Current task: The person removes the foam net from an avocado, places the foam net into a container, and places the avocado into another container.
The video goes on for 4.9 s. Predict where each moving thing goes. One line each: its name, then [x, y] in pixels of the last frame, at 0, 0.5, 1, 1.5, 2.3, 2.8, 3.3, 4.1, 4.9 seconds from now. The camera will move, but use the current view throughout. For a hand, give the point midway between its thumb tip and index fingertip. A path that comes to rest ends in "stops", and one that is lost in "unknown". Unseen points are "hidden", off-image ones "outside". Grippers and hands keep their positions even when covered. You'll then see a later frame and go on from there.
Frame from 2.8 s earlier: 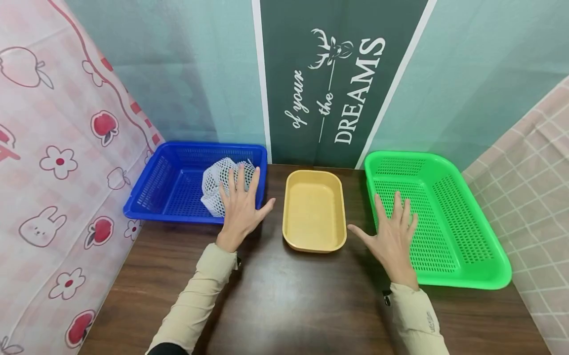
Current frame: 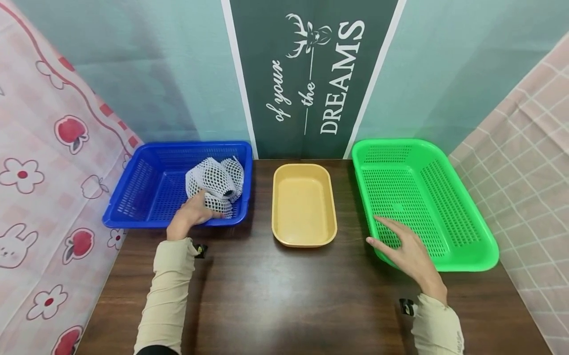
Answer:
dark green avocado: [214, 204] [214, 202] [213, 199] [214, 198] [220, 191] [229, 193] [241, 196] [265, 209] [287, 225]
white foam net: [217, 205] [218, 203] [216, 199] [221, 197] [232, 185] [245, 187] [255, 192] [275, 208] [294, 226]
left hand: [219, 204] [220, 203] [217, 199] [219, 199] [224, 190] [233, 192] [245, 196] [270, 210] [294, 227]
right hand: [379, 230] [379, 230] [378, 229] [380, 230] [379, 229] [379, 230] [379, 230] [382, 227] [365, 236]

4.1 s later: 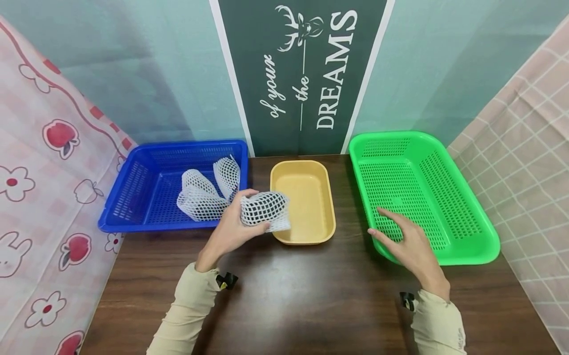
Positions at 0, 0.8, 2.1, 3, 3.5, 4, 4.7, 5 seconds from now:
dark green avocado: [261, 208] [285, 224] [310, 275] [305, 274] [305, 269] [306, 268] stops
white foam net: [266, 210] [288, 227] [313, 279] [309, 277] [309, 271] [306, 269] stops
left hand: [267, 209] [292, 226] [316, 280] [307, 276] [301, 271] [297, 269] stops
right hand: [381, 222] [364, 232] [354, 247] [355, 248] [355, 248] [353, 252] [346, 256] [345, 258]

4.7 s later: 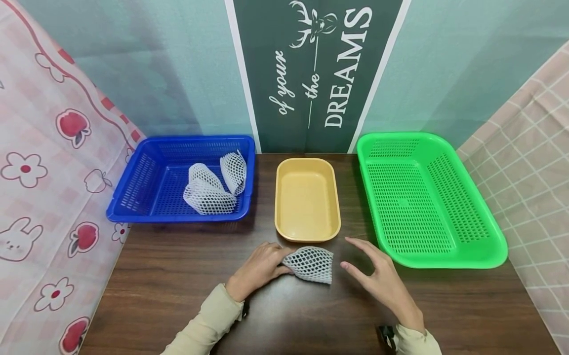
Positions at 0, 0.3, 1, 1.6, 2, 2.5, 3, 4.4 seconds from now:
dark green avocado: [311, 262] [312, 262] [315, 260] [318, 261] [325, 263] [333, 263] [355, 249] [399, 229]
white foam net: [310, 263] [311, 263] [313, 260] [313, 262] [313, 264] [313, 263] [305, 250] [313, 222]
left hand: [300, 267] [299, 269] [298, 269] [299, 266] [300, 266] [297, 266] [290, 247] [297, 223]
right hand: [351, 255] [350, 257] [336, 263] [333, 263] [335, 264] [337, 263] [357, 250] [409, 224]

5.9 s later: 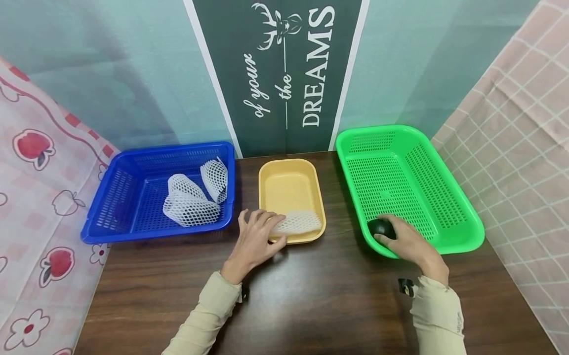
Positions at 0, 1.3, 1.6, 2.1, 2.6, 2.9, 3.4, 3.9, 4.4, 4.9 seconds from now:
left hand: [290, 228] [267, 217] [254, 211] [243, 205] [228, 200] [219, 198] [207, 205] [209, 209] stops
right hand: [383, 226] [382, 214] stops

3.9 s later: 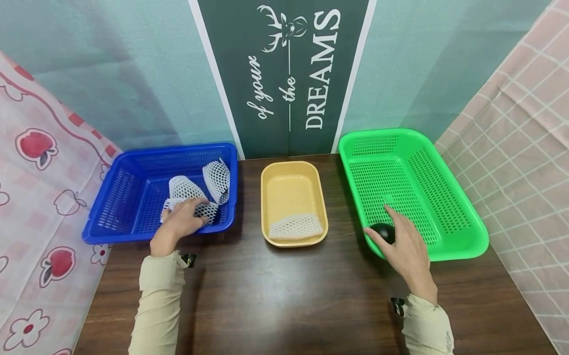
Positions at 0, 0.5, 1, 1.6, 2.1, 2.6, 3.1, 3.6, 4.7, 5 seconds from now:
dark green avocado: [200, 212] [202, 212] [201, 211] [202, 211] [201, 210] [201, 202] [204, 198] [209, 202] [217, 206] [228, 215]
white foam net: [196, 212] [197, 211] [196, 211] [198, 211] [197, 210] [201, 202] [206, 199] [211, 203] [219, 206] [231, 217]
left hand: [211, 211] [210, 212] [212, 211] [212, 212] [211, 210] [212, 203] [215, 197] [221, 200] [231, 203] [243, 213]

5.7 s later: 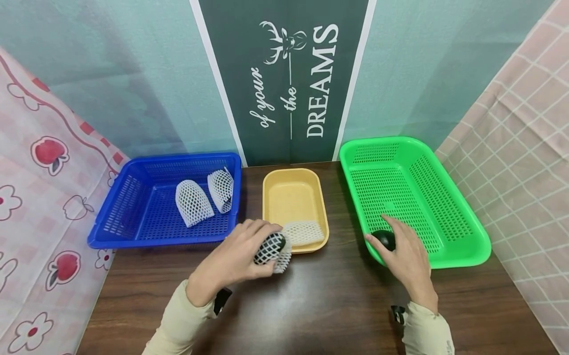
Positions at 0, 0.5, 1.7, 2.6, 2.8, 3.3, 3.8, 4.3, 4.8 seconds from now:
dark green avocado: [269, 248] [286, 266] [303, 277] stops
white foam net: [273, 251] [289, 270] [306, 282] [303, 280] stops
left hand: [282, 248] [300, 269] [316, 281] [308, 283] [306, 282] [301, 282] [300, 281] stops

